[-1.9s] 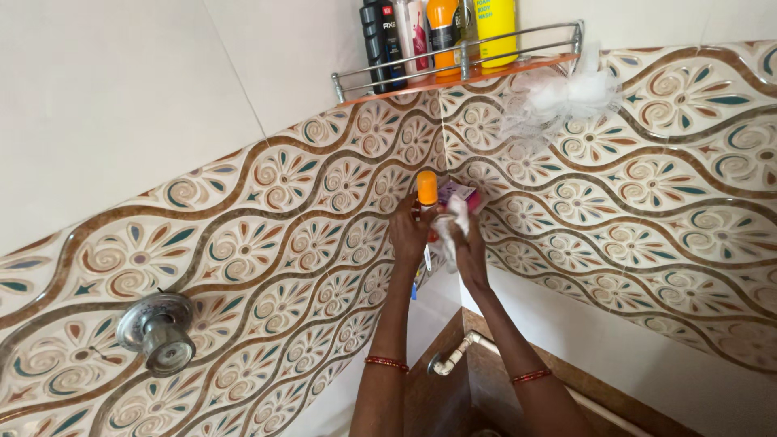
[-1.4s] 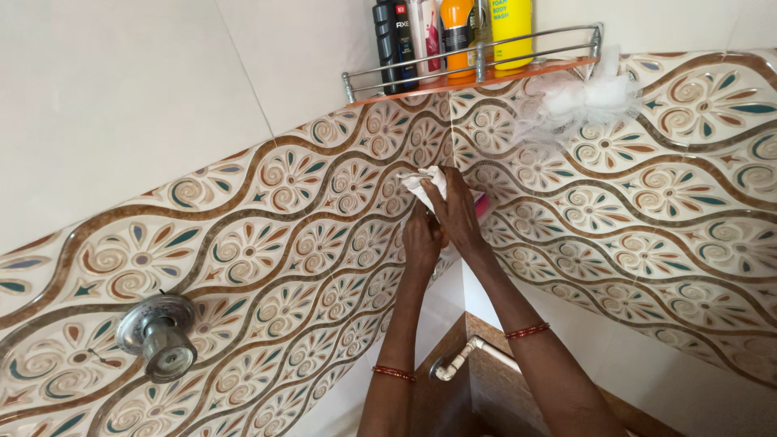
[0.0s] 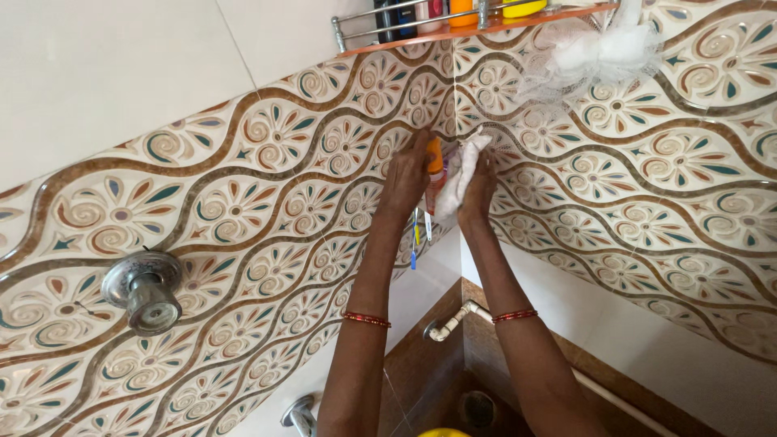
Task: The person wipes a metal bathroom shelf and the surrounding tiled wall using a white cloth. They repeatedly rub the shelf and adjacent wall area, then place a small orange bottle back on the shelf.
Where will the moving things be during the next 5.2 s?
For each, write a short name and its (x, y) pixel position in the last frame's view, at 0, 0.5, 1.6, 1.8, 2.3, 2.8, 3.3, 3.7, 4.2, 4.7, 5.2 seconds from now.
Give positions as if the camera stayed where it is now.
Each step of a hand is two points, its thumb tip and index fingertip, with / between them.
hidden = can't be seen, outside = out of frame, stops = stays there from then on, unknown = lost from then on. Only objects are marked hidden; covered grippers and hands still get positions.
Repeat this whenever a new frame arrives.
small orange bottle: (433, 174) (438, 160) (442, 153) (442, 153) (440, 161) (437, 162) (442, 160) (443, 159) (442, 152) (441, 158) (443, 152)
white cloth: (459, 176) (440, 201) (445, 189) (444, 182) (439, 190) (436, 195) (437, 196) (440, 189) (445, 181) stops
left hand: (423, 157)/(430, 131) (447, 159)/(437, 141) (446, 154)/(439, 139) (446, 154)/(439, 141) (442, 159)/(446, 137) (449, 159)/(444, 142) (443, 155)/(447, 141) (445, 159)/(442, 142) (456, 155)/(431, 140) (446, 159)/(431, 139) (451, 152)/(427, 134)
right hand: (479, 157)/(479, 150) (462, 180)/(458, 167) (430, 197)/(453, 172) (430, 191)/(457, 159) (427, 191)/(450, 167) (424, 196)/(445, 168) (424, 197)/(446, 167) (424, 193)/(446, 166) (424, 183)/(445, 161) stops

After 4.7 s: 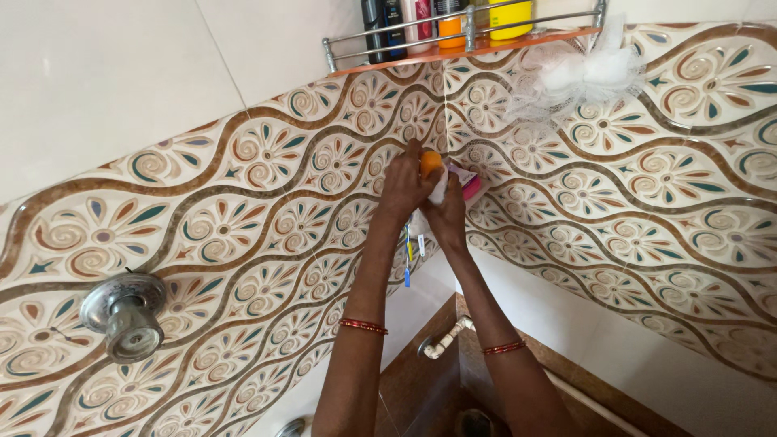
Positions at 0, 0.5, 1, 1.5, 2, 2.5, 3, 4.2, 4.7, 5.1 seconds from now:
small orange bottle: (431, 170) (433, 164) (428, 173) (423, 174) (425, 174) (417, 187) hidden (427, 180) (428, 175) (428, 197)
white cloth: (436, 193) (438, 192) (430, 202) (430, 202) (431, 203) (440, 199) (412, 166) (433, 199) (437, 184) (456, 193)
left hand: (436, 170)/(420, 151) (441, 164)/(417, 146) (435, 167)/(413, 147) (439, 177)/(416, 152) (433, 178)/(419, 148) (430, 191)/(421, 187) (427, 198)/(421, 189) (429, 207)/(423, 191) (406, 200)/(403, 167) (431, 169)/(440, 152)
right hand: (417, 198)/(435, 175) (415, 198)/(439, 175) (415, 208)/(434, 180) (413, 210)/(429, 181) (416, 214)/(428, 182) (428, 212)/(439, 184) (405, 178)/(407, 158) (443, 156)/(439, 171) (415, 188)/(434, 164) (443, 196)/(468, 169)

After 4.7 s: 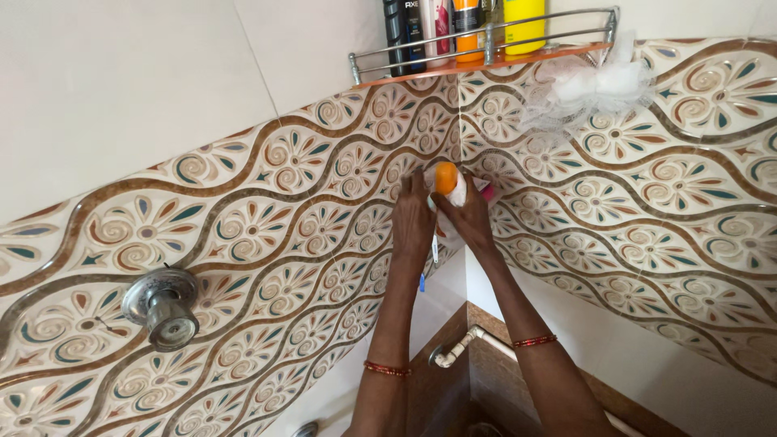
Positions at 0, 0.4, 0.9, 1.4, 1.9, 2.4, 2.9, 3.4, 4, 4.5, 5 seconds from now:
small orange bottle: (446, 186) (446, 206) (450, 207) (459, 175) (459, 177) (454, 205) (459, 179) (460, 179) (455, 186) (451, 183) (450, 190)
white cloth: (454, 194) (472, 204) (467, 213) (460, 209) (460, 211) (484, 203) (461, 210) (466, 211) (458, 216) (458, 213) (450, 218)
left hand: (424, 209)/(422, 177) (449, 179)/(458, 163) (458, 178)/(456, 165) (464, 178)/(454, 172) (461, 179)/(452, 172) (468, 178)/(449, 175) (471, 180)/(454, 174) (469, 179)/(452, 176) (457, 184)/(457, 167) (460, 185)/(449, 166) (454, 181)/(451, 163)
right hand: (434, 197)/(451, 175) (460, 206)/(484, 181) (479, 197)/(477, 191) (442, 223)/(475, 197) (442, 223)/(474, 188) (473, 207)/(498, 180) (448, 216)/(475, 188) (452, 217)/(477, 197) (448, 219)/(467, 199) stops

